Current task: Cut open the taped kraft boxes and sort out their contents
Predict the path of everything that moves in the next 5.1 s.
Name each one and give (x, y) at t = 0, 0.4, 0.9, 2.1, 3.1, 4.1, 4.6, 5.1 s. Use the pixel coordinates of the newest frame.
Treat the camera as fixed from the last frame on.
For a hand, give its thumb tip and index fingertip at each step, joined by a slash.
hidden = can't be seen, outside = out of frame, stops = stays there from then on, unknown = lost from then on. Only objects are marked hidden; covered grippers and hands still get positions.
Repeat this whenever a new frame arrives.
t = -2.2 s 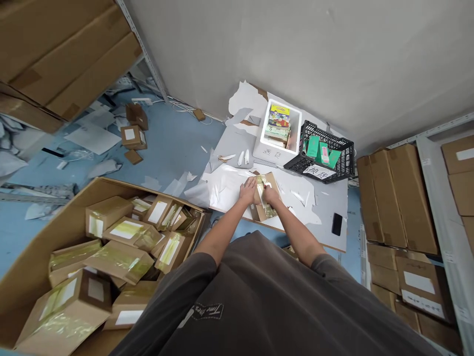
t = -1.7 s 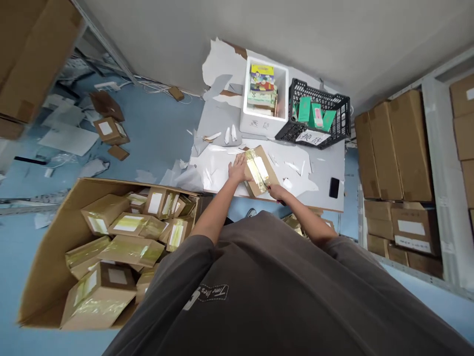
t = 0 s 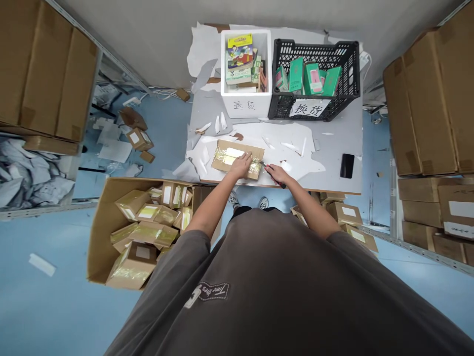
small taped kraft box: (238, 159) (238, 160) (238, 161) (237, 159) (237, 160) (237, 162) (237, 164) (239, 170)
red and black utility knife: (274, 175) (276, 176) (273, 182) (272, 173) (276, 164) (298, 153) (271, 166) (262, 168)
left hand: (246, 178)/(253, 160) (245, 178)/(253, 160) (243, 178)/(252, 160) (253, 163)/(251, 146) (250, 162)/(250, 147) (254, 163)/(251, 148) (226, 167)/(222, 151) (227, 174)/(223, 158)
right hand: (266, 167)/(266, 172) (262, 170)/(265, 174) (259, 173)/(263, 179) (271, 171)/(269, 177) (266, 166)/(268, 163) (291, 152)/(294, 154) (257, 165)/(268, 165) (247, 169)/(257, 167)

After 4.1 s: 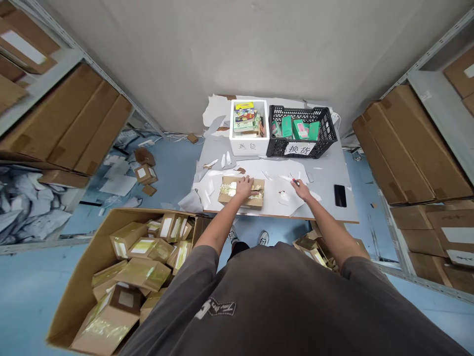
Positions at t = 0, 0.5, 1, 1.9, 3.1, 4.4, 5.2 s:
red and black utility knife: (296, 183) (273, 195) (264, 197) (253, 173) (260, 181) (243, 194) (258, 200)
left hand: (257, 193)/(254, 180) (231, 197)/(228, 182) (233, 202)/(229, 189) (240, 206)/(243, 197) (241, 212)/(243, 197) (224, 210)/(226, 195) (225, 209)/(227, 195)
right hand: (290, 182)/(292, 184) (260, 194)/(270, 194) (251, 198)/(260, 196) (244, 182)/(252, 175) (252, 190)/(259, 185) (242, 203)/(243, 199) (262, 203)/(260, 203)

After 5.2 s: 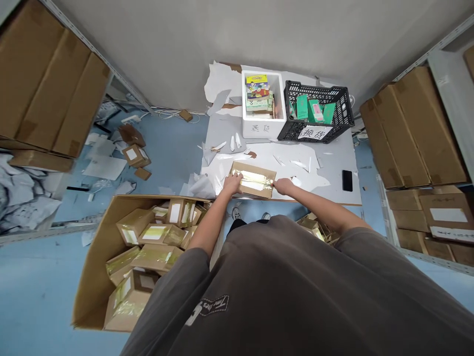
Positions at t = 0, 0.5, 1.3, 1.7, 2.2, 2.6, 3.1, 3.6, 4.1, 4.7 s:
red and black utility knife: (274, 185) (280, 186) (276, 173) (275, 174) (279, 177) (283, 185) (286, 189) (284, 196) (288, 191) (281, 180)
left hand: (241, 194)/(243, 179) (242, 194)/(244, 179) (264, 196)/(267, 182) (263, 196)/(267, 181) (264, 195)/(267, 180) (262, 196)/(266, 178) (261, 198)/(265, 180) (263, 195)/(266, 176) (257, 181)/(260, 165) (258, 178)/(261, 170)
right hand: (279, 188)/(276, 187) (284, 191)/(282, 190) (268, 176)/(274, 173) (268, 176)/(274, 174) (273, 173)/(275, 175) (274, 183)/(278, 187) (275, 185)/(279, 189) (273, 192)/(279, 195) (279, 185)/(283, 191) (275, 182)/(277, 179)

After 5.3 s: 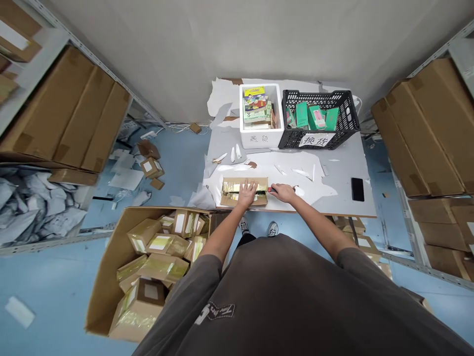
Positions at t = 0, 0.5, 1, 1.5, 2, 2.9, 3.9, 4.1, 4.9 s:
small taped kraft box: (244, 192) (245, 193) (245, 192) (247, 191) (228, 185) (234, 186) (229, 187) (230, 187) (231, 192)
red and black utility knife: (274, 190) (299, 195) (308, 187) (307, 194) stops
left hand: (254, 192)/(258, 183) (254, 192)/(256, 183) (254, 193)/(255, 182) (241, 187)/(246, 180) (212, 186)/(211, 184) (220, 200)/(225, 193) (225, 201)/(226, 193) (236, 202)/(234, 201) (230, 220)/(228, 205)
right hand: (274, 193)/(276, 190) (302, 183)/(298, 189) (298, 185)/(297, 184) (265, 196)/(271, 186) (242, 172)/(242, 163) (248, 185)/(257, 172) (248, 186)/(250, 183) (242, 190)/(252, 184) (246, 191)/(254, 184)

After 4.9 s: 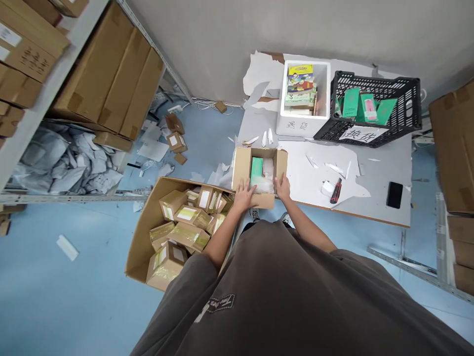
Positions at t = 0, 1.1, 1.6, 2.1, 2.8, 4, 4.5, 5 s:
small taped kraft box: (260, 176) (263, 169) (262, 168) (256, 170) (251, 171) stops
green product carton: (257, 167) (258, 163) (253, 156) (318, 153) (333, 168) (326, 173) (325, 172) (334, 169)
left hand: (257, 203)/(256, 188) (254, 193)/(257, 189) (252, 191)/(254, 183) (243, 194)/(247, 184) (317, 172)/(316, 161) (306, 179)/(312, 161) (306, 179)/(311, 161) (310, 176)/(311, 164)
right hand: (276, 178)/(283, 172) (254, 175)/(262, 159) (256, 169)/(265, 149) (308, 160)/(328, 142) (309, 174)/(312, 166) (315, 170)/(312, 163) (309, 173)/(306, 168) (309, 174)/(312, 165)

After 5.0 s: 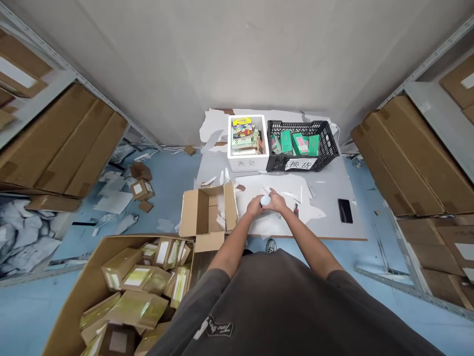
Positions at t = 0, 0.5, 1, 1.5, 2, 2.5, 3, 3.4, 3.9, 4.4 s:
green product carton: (266, 206) (273, 205) (281, 243) stops
light blue tumbler: (265, 201) (274, 190) (270, 181) (271, 181) (272, 181) (269, 180) (272, 179) (273, 177) stops
left hand: (267, 209)/(266, 197) (270, 211)/(265, 188) (273, 198)/(266, 177) (272, 197)/(267, 176) (257, 192)/(267, 176) (272, 185)/(264, 165) (273, 182)/(265, 164) (276, 178)/(269, 158) (277, 180)/(267, 155) (276, 180)/(263, 156)
right hand: (263, 207)/(265, 198) (273, 186)/(281, 181) (272, 187)/(274, 173) (271, 185)/(275, 168) (280, 190)/(278, 170) (266, 195)/(271, 183) (268, 194)/(272, 182) (270, 198)/(271, 180) (269, 199)/(273, 179) (266, 198)/(275, 176)

